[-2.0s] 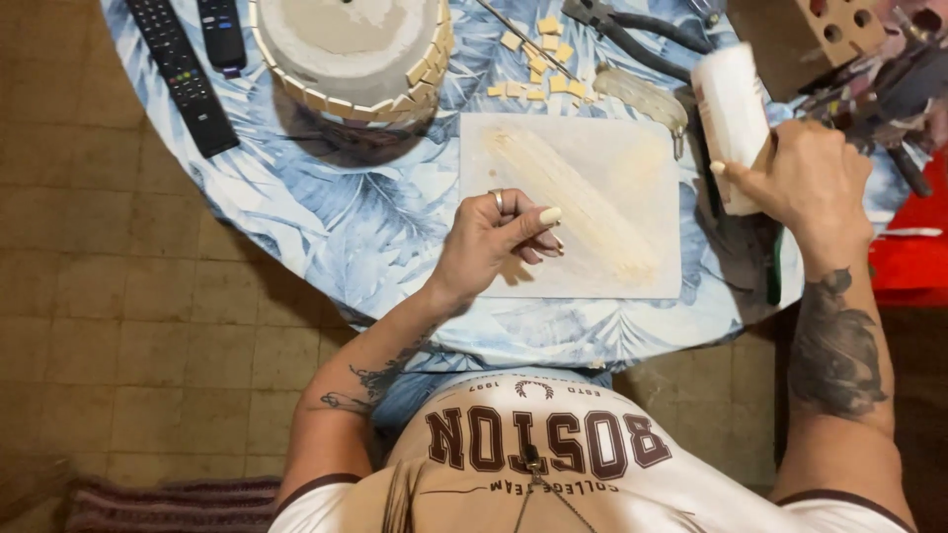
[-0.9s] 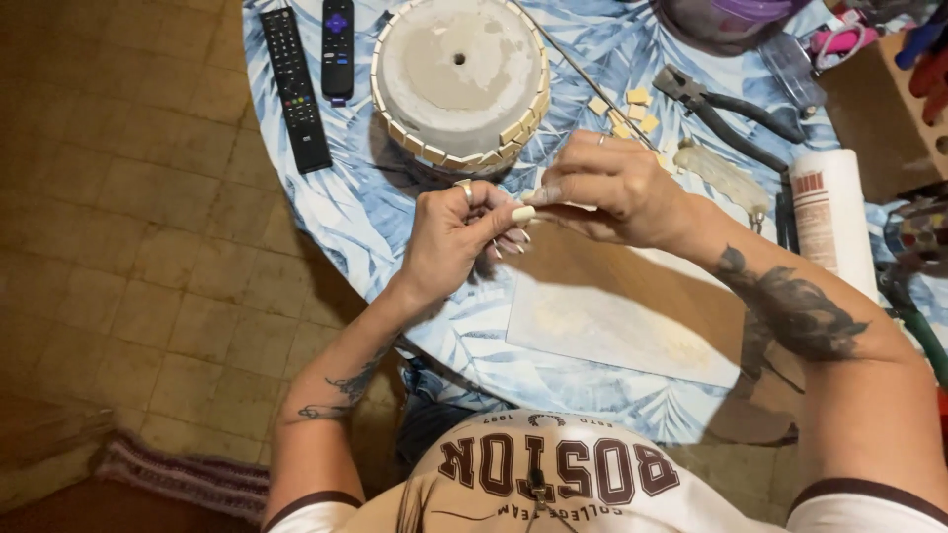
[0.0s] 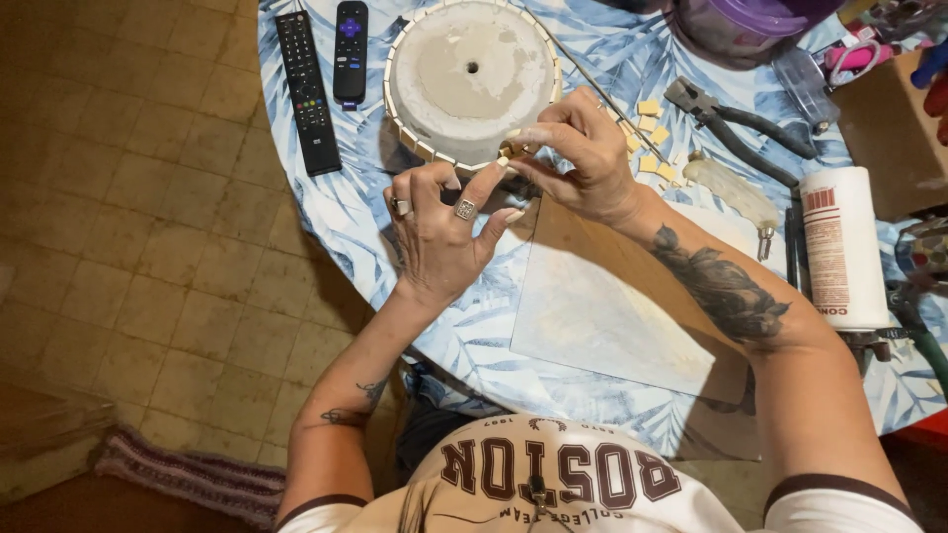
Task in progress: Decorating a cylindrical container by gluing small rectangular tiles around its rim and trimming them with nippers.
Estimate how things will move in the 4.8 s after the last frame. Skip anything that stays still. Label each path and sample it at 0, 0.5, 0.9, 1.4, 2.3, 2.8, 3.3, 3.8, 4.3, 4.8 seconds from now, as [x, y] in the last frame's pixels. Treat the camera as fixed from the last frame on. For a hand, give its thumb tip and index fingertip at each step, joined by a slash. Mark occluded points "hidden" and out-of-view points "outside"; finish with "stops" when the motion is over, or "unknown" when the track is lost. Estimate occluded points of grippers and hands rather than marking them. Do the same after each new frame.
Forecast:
left hand: [513, 210]/[498, 167] [513, 209]/[496, 162] [512, 207]/[495, 162] [507, 216]/[487, 168] [498, 225]/[480, 170] [495, 227]/[479, 174] [497, 229]/[482, 178] [493, 234]/[476, 178] [494, 237]/[474, 184] [493, 235]/[478, 186]
right hand: [510, 155]/[516, 131] [504, 153]/[511, 134] [497, 149]/[541, 116] [500, 153]/[547, 104] [535, 182]/[547, 157] [500, 204]/[504, 157] [510, 196]/[503, 149] [507, 207]/[497, 165] [500, 212]/[500, 166] [500, 204]/[499, 154]

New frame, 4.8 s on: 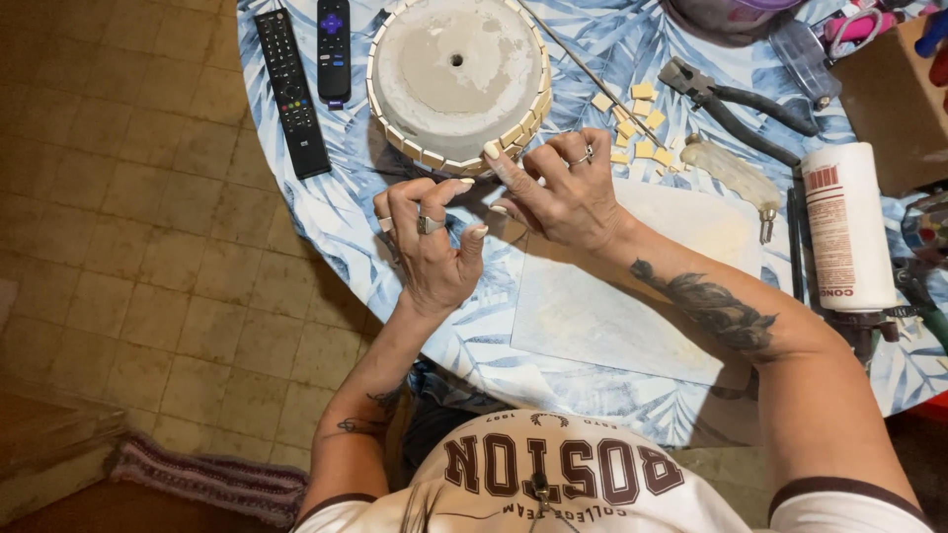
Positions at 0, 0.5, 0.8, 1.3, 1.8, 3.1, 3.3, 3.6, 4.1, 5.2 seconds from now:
left hand: [484, 237]/[468, 185] [485, 235]/[468, 184] [484, 237]/[465, 186] [485, 240]/[470, 183] [482, 239]/[469, 186] [482, 240]/[470, 189] [482, 241]/[469, 190] [482, 241]/[469, 190] [502, 239]/[478, 204] [480, 169]/[466, 169]
right hand: [492, 203]/[488, 151] [503, 192]/[488, 147] [506, 212]/[486, 177] [497, 213]/[499, 165] [495, 211]/[490, 153] [502, 199]/[489, 150] [502, 200]/[489, 151] [505, 196]/[492, 151] [555, 257]/[538, 227] [620, 280]/[629, 281]

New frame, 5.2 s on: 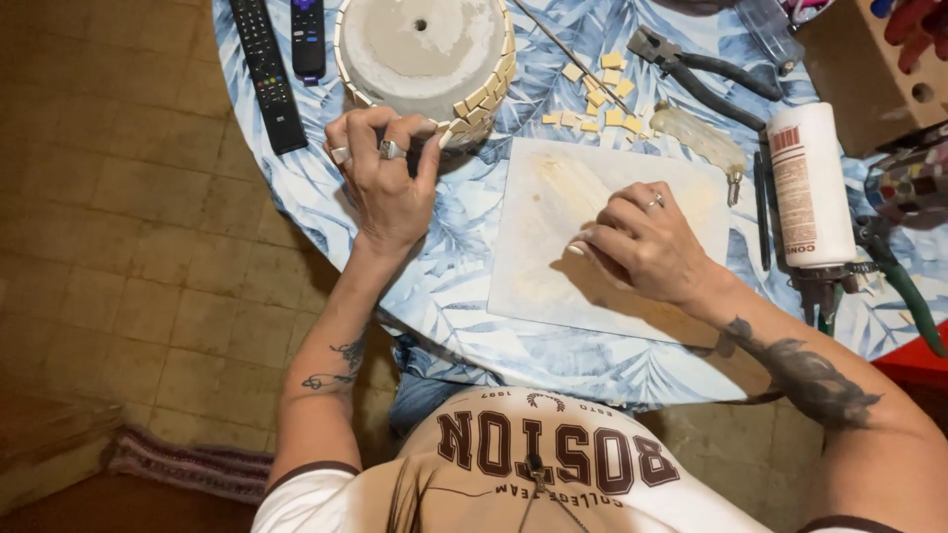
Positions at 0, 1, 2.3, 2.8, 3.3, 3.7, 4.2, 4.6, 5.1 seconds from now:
white glue bottle: [810, 185] [810, 185] [810, 185] [810, 185] [810, 185] [809, 174] [916, 155] [897, 212] [891, 221]
small yellow tile: hidden [578, 217] [592, 201] [605, 200] [614, 222] [618, 229] [634, 230] [633, 233] [632, 237]
left hand: [440, 132]/[426, 132] [477, 180]/[463, 183] [593, 215]/[591, 189] [597, 208]/[597, 191] [608, 235]/[616, 235] [615, 242]/[608, 237] [633, 246]/[629, 222] stops
right hand: [580, 237]/[589, 239] [590, 215]/[587, 204] [604, 202]/[605, 188] [628, 194]/[623, 186] [624, 216]/[641, 208] [750, 186]/[783, 163] [828, 203]/[858, 162] [805, 241]/[934, 173] [793, 247]/outside

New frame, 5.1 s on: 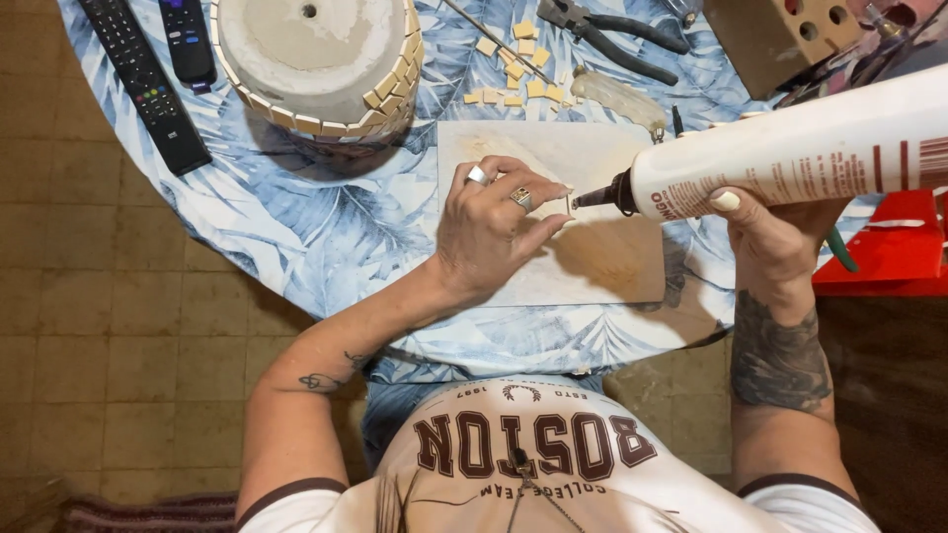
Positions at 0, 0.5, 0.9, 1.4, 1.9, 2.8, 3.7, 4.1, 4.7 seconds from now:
white glue bottle: [800, 152] [796, 161] [795, 160] [692, 125] [699, 117] stops
small yellow tile: [569, 204] [568, 206] [570, 206] [538, 208] [489, 186] [473, 196] [339, 135] [340, 128] [346, 125]
left hand: [571, 220]/[560, 194] [571, 219]/[560, 195] [571, 220]/[558, 197] [532, 225]/[535, 208] [479, 224]/[473, 186] [469, 212]/[452, 179] [319, 178]/[302, 151] [328, 173]/[311, 144] [327, 170]/[308, 137]
right hand: [719, 190]/[854, 114] [720, 196]/[849, 128] [723, 192]/[852, 125] [692, 165]/[735, 137] [502, 174]/[495, 196] [477, 197]/[466, 202] [340, 132]/[324, 124] [334, 155]/[316, 126] [338, 131]/[386, 98]

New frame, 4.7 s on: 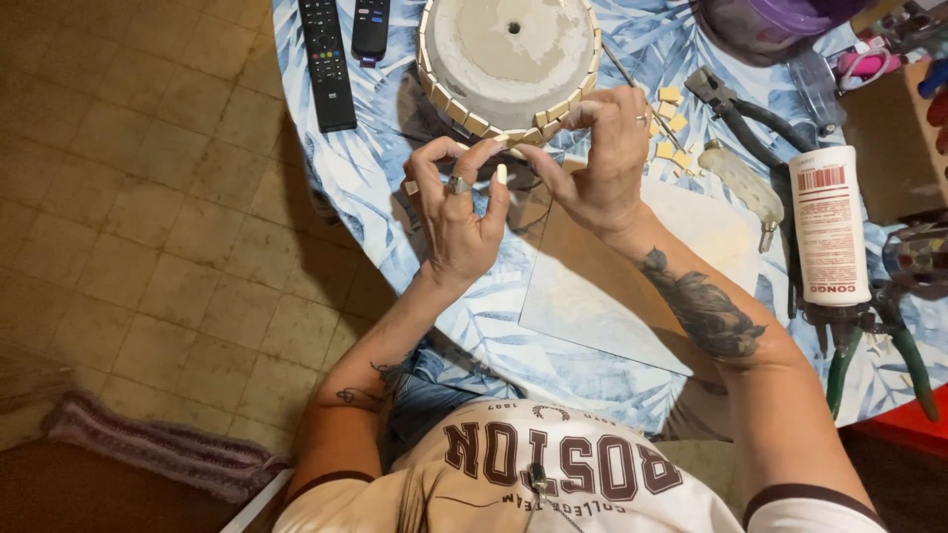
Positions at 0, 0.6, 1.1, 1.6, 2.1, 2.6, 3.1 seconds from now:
left hand: [493, 172]/[495, 139] [488, 177]/[481, 148] [489, 180]/[483, 155] [481, 177]/[470, 155] [480, 178]/[472, 158] [481, 179]/[473, 158] [569, 231]/[536, 244]
right hand: [520, 141]/[577, 126] [519, 123]/[582, 125] [520, 122]/[584, 120] [531, 190]/[552, 163] [525, 183]/[518, 134] [530, 164]/[517, 130] [594, 232]/[615, 240]

